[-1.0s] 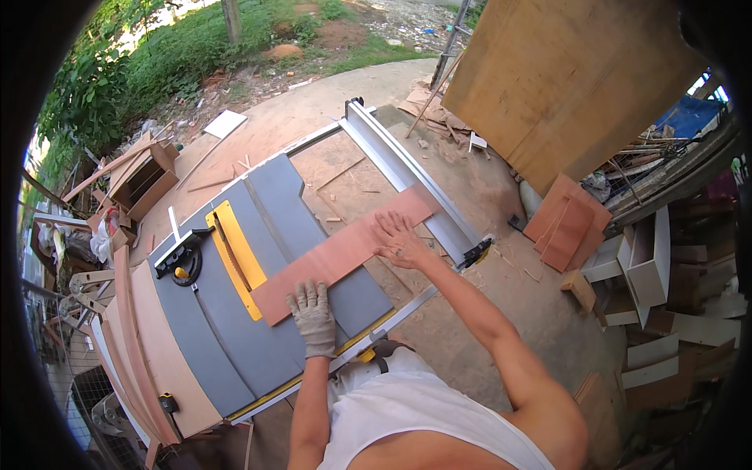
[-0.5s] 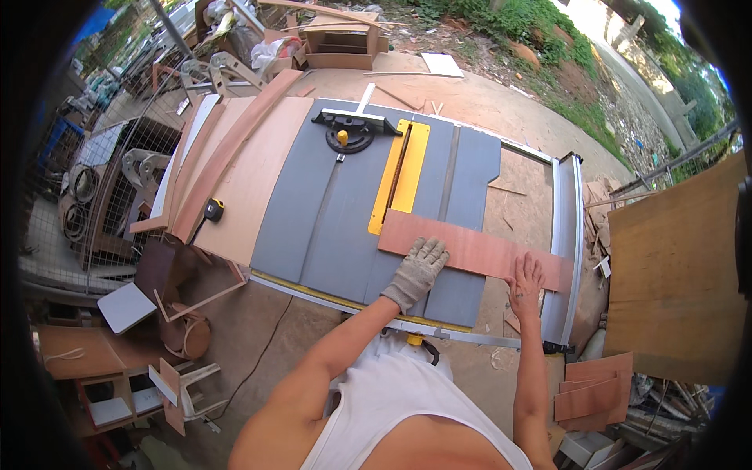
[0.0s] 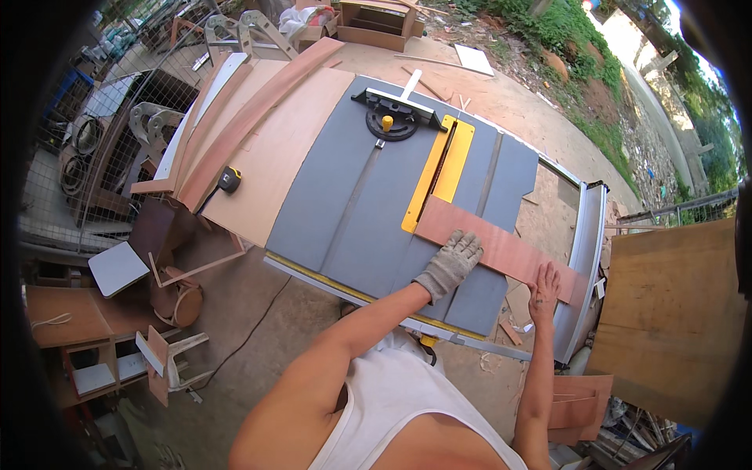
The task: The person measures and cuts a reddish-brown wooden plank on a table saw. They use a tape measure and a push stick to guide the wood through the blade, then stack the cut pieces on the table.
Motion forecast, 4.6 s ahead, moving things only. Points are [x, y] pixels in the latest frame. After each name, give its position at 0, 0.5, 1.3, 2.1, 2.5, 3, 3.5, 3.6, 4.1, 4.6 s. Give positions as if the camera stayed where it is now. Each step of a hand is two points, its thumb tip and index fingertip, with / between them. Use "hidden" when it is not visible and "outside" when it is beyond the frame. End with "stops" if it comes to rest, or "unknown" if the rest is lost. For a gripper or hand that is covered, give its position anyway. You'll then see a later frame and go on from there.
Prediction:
reddish-brown wooden plank: [502, 250] [508, 247] [510, 230] [517, 221] [511, 218] [510, 217] [507, 213] [507, 216] [498, 212] [520, 224]
left hand: [468, 264]/[478, 249] [472, 260]/[482, 244] [478, 242]/[486, 228] [482, 232]/[493, 217] [477, 228]/[487, 214] [465, 224]/[474, 201] [458, 216]/[477, 181] [457, 217]/[476, 183] [461, 222]/[475, 188] [506, 241]/[507, 201]
right hand: [529, 283]/[542, 264] [533, 279]/[545, 260] [536, 262]/[548, 244] [540, 253]/[551, 236] [534, 251]/[546, 233] [517, 235]/[530, 223] [518, 217]/[529, 207] [517, 219]/[528, 209] [520, 226]/[528, 213] [548, 240]/[555, 227]

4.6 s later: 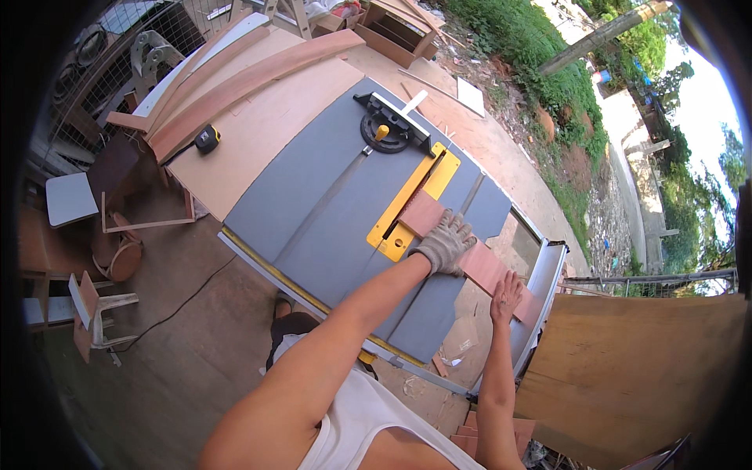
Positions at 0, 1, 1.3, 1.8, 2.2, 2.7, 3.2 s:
right hand: [498, 281]/[508, 271] [370, 355]/[369, 345] [365, 352]/[368, 343] [354, 346]/[359, 339] stops

